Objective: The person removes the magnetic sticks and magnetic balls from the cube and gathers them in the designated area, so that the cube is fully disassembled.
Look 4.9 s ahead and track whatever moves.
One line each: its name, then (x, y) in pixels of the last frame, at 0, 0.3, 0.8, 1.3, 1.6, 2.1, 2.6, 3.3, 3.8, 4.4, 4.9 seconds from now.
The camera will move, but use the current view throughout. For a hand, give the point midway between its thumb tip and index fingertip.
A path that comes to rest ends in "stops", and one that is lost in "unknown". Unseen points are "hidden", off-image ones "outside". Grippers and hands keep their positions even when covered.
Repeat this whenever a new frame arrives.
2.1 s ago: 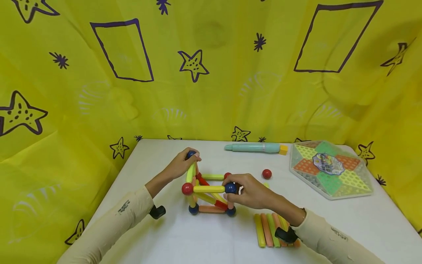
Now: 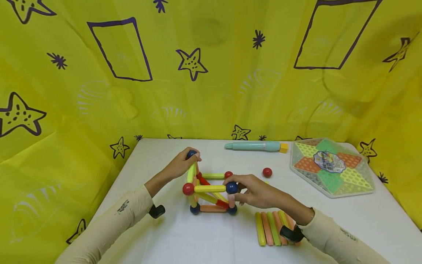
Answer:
blue magnetic ball: (231, 188) (232, 187) (233, 188) (232, 186) (233, 186) (240, 177) (271, 163) (279, 171) stops
right hand: (230, 194) (230, 194) (230, 194) (226, 192) (224, 192) (232, 176) (270, 165) (279, 170) stops

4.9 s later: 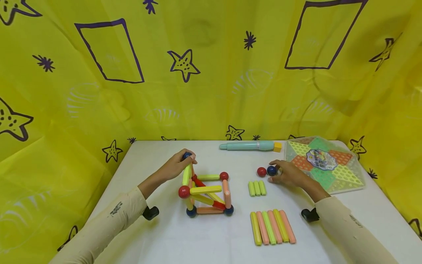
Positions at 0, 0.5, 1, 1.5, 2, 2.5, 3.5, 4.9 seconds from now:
long peach magnetic stick: (228, 199) (228, 199) (228, 199) (228, 197) (230, 195) (235, 190) (292, 197) (295, 223)
right hand: (273, 172) (270, 168) (232, 209) (231, 205) (232, 204) (237, 200) (293, 195) (298, 223)

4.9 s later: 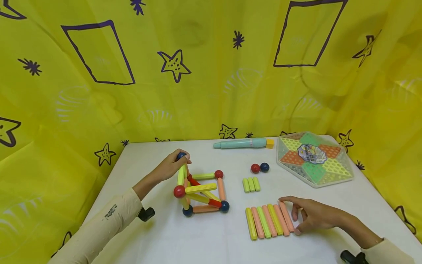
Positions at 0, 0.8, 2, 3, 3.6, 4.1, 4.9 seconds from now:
long peach magnetic stick: (287, 216) (275, 214) stops
long yellow magnetic stick: (201, 188) (201, 188) (197, 189) (219, 182) (268, 187) (295, 206) (288, 217)
right hand: (291, 216) (256, 186) (186, 194) (213, 187) (262, 185) (286, 201) (289, 209)

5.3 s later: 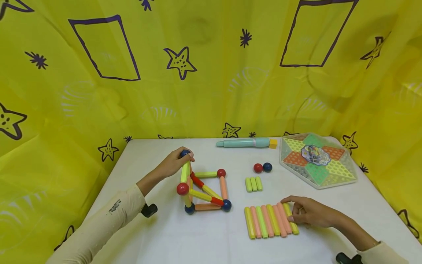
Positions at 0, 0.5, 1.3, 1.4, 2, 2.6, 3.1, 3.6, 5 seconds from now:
long yellow magnetic stick: (291, 219) (285, 207) stops
short red magnetic stick: (218, 202) (218, 202) (215, 200) (216, 200) (217, 199) (217, 198) (223, 196) (223, 192) (267, 182)
right hand: (288, 211) (288, 202) (216, 202) (213, 203) (213, 203) (214, 202) (225, 202) (226, 199) (269, 185)

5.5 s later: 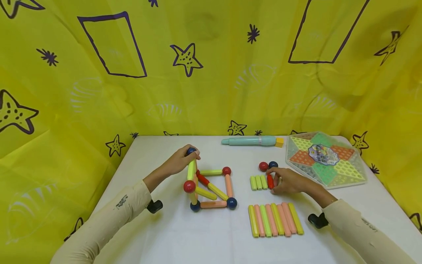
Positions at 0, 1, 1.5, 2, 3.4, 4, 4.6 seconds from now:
long yellow magnetic stick: (206, 193) (206, 193) (206, 193) (207, 188) (287, 195) (305, 203) (305, 216)
right hand: (272, 184) (223, 189) (205, 199) (205, 194) (279, 188) (304, 204) (302, 211)

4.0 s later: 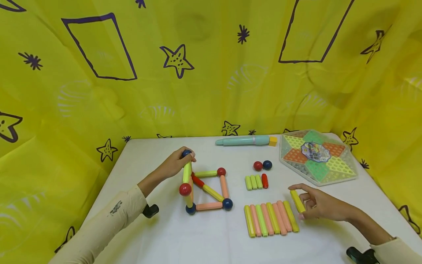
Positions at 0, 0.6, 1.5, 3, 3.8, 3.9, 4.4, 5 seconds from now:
long yellow magnetic stick: (298, 202) (297, 215) (294, 221) stops
red magnetic ball: (185, 189) (185, 189) (185, 189) (215, 179) (215, 178) (215, 178) (215, 176) (218, 175)
left hand: (197, 155) (197, 155) (194, 154) (186, 179) (191, 182) stops
right hand: (298, 202) (297, 209) (273, 188) (218, 168) (213, 182) (213, 181) (213, 181) (216, 177)

